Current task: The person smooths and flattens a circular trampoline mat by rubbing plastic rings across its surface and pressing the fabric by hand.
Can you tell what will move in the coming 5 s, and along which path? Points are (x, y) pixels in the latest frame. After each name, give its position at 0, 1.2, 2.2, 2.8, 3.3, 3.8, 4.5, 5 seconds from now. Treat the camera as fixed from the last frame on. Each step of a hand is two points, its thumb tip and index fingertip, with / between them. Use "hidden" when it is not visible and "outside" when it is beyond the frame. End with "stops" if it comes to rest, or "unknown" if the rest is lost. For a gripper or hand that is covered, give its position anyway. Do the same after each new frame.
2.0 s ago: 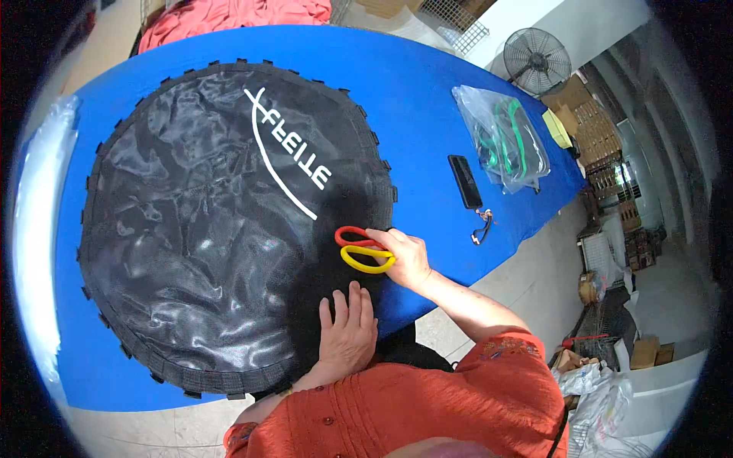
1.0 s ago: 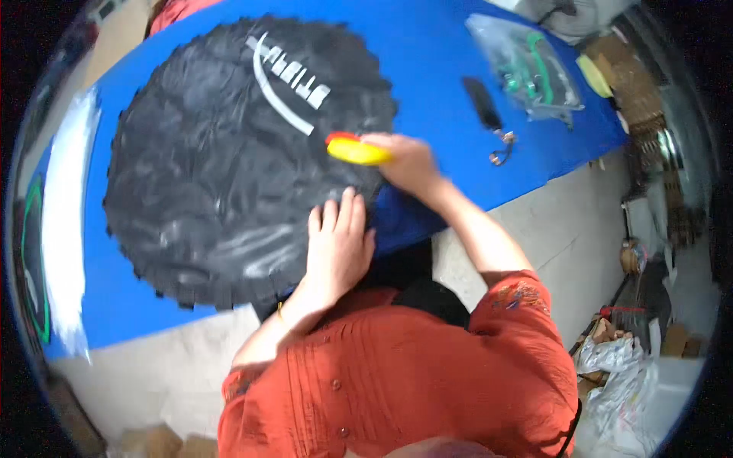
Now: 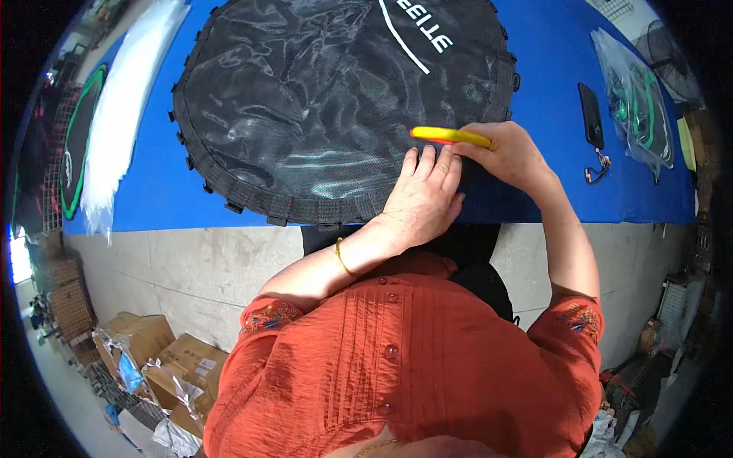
scissors with red and yellow handles: (454, 136) (398, 116) (321, 104) (301, 113) (304, 116) (314, 100) (380, 74) (378, 74)
left hand: (457, 197)/(455, 157) (456, 199)/(454, 159) (344, 160)/(318, 130) (344, 162)/(316, 128) (344, 163)/(316, 128) (346, 159)/(318, 126) (352, 155)/(323, 121) (350, 155)/(322, 121)
right hand: (456, 144)/(461, 137) (401, 130)/(411, 122) (328, 115)/(335, 108) (309, 120)/(321, 117) (320, 123)/(322, 113) (328, 106)/(332, 97) (397, 82)/(395, 65) (396, 84)/(398, 69)

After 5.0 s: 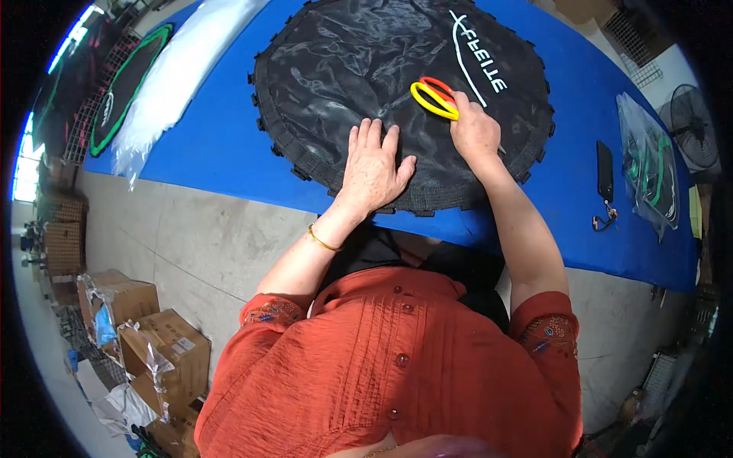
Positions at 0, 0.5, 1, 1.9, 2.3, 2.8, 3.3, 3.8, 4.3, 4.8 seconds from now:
scissors with red and yellow handles: (441, 101) (441, 102) (438, 102) (437, 104) (441, 104) (460, 100) (476, 94) (417, 117) (403, 117) (393, 116)
left hand: (410, 158)/(393, 125) (408, 158)/(392, 126) (407, 158)/(393, 127) (403, 154)/(393, 128) (348, 130)/(330, 104) (371, 157)/(341, 127) (359, 142)/(351, 123) (367, 147)/(359, 124) stops
right hand: (454, 113)/(457, 101) (453, 112)/(458, 100) (453, 110)/(457, 96) (454, 112)/(457, 94) (457, 113)/(457, 92) (475, 109)/(468, 88) (467, 100)/(461, 109) (411, 130)/(413, 141) (397, 136)/(401, 141) (388, 132)/(393, 134)

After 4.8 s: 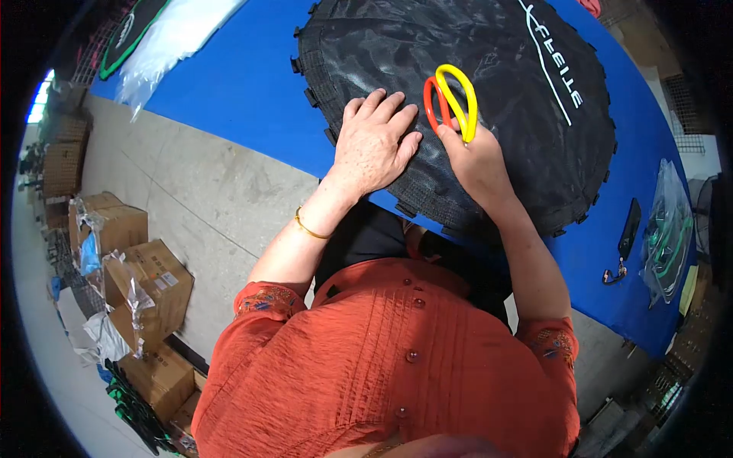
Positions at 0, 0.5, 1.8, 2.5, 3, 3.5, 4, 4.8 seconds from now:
scissors with red and yellow handles: (454, 110) (443, 103) (467, 115) (468, 116) (452, 117) (479, 122) (460, 105) (498, 129)
right hand: (443, 127)/(447, 130) (434, 123)/(436, 119) (458, 133)/(464, 127) (459, 134)/(465, 126) (447, 138)/(454, 131) (470, 141)/(477, 134) (452, 123)/(458, 118) (490, 147)/(497, 145)

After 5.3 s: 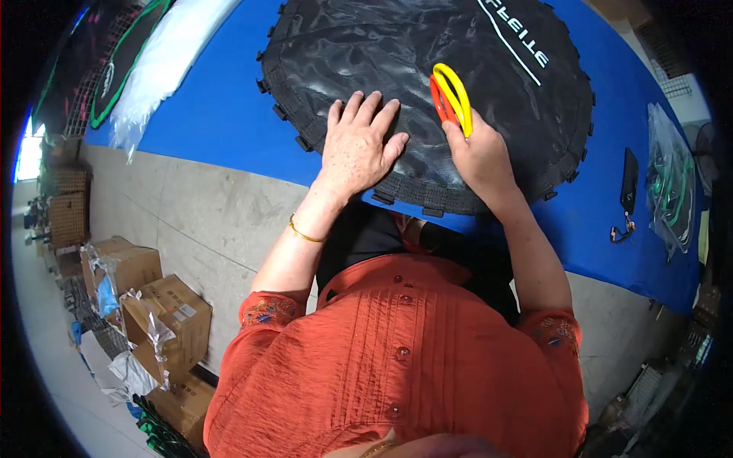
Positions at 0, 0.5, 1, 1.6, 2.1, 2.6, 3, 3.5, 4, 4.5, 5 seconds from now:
scissors with red and yellow handles: (452, 103) (423, 90) (411, 101) (400, 87) (437, 85) (459, 78) (452, 78) (444, 77) (429, 64) (418, 76) (417, 82)
right hand: (447, 124)/(455, 117) (418, 113)/(420, 99) (407, 119)/(415, 113) (399, 109)/(411, 106) (433, 105)/(440, 100) (452, 98)/(458, 93) (447, 98)/(454, 94) (445, 94)/(452, 90) (435, 78)/(443, 75) (442, 91)/(435, 76) (446, 95)/(433, 75)

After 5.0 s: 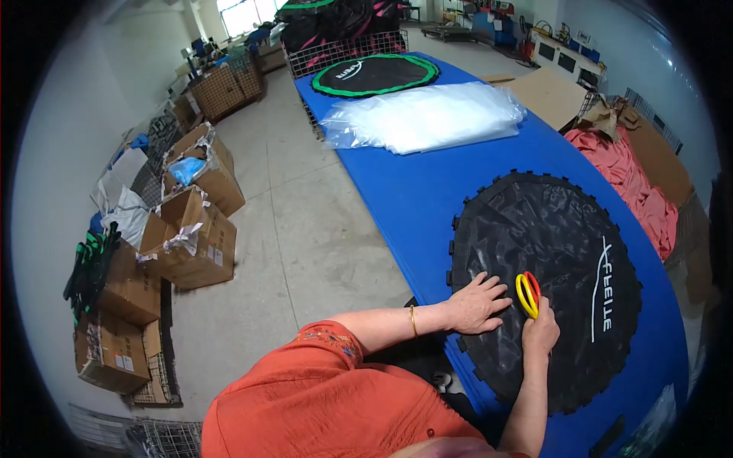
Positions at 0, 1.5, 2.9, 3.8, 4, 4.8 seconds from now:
scissors with red and yellow handles: (529, 297) (527, 297) (528, 297) (533, 320) (531, 320) (528, 310)
left hand: (498, 324)/(510, 300) (497, 320)/(511, 299) (505, 344)/(521, 319) stops
right hand: (537, 316)/(540, 299) (531, 314)/(538, 305) (531, 313)/(538, 307) (530, 329)/(530, 329) (527, 328)/(530, 330) (524, 321)/(526, 321)

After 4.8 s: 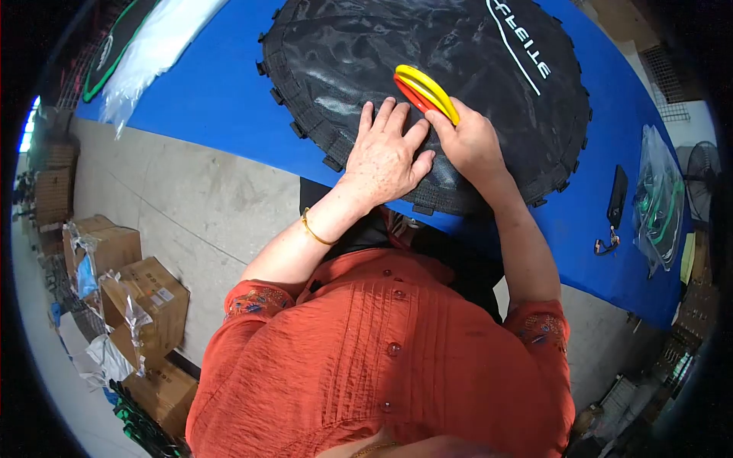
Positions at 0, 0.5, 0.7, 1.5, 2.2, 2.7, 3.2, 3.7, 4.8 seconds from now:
scissors with red and yellow handles: (428, 96) (424, 94) (420, 93) (407, 85) (398, 81) (394, 80) (417, 88) (435, 87) (482, 97)
right hand: (432, 112)/(436, 111) (428, 109)/(433, 109) (426, 109)/(429, 107) (413, 100)/(417, 96) (405, 95)/(408, 93) (403, 96)/(405, 91) (422, 103)/(424, 97) (437, 105)/(438, 97) (482, 113)/(488, 113)

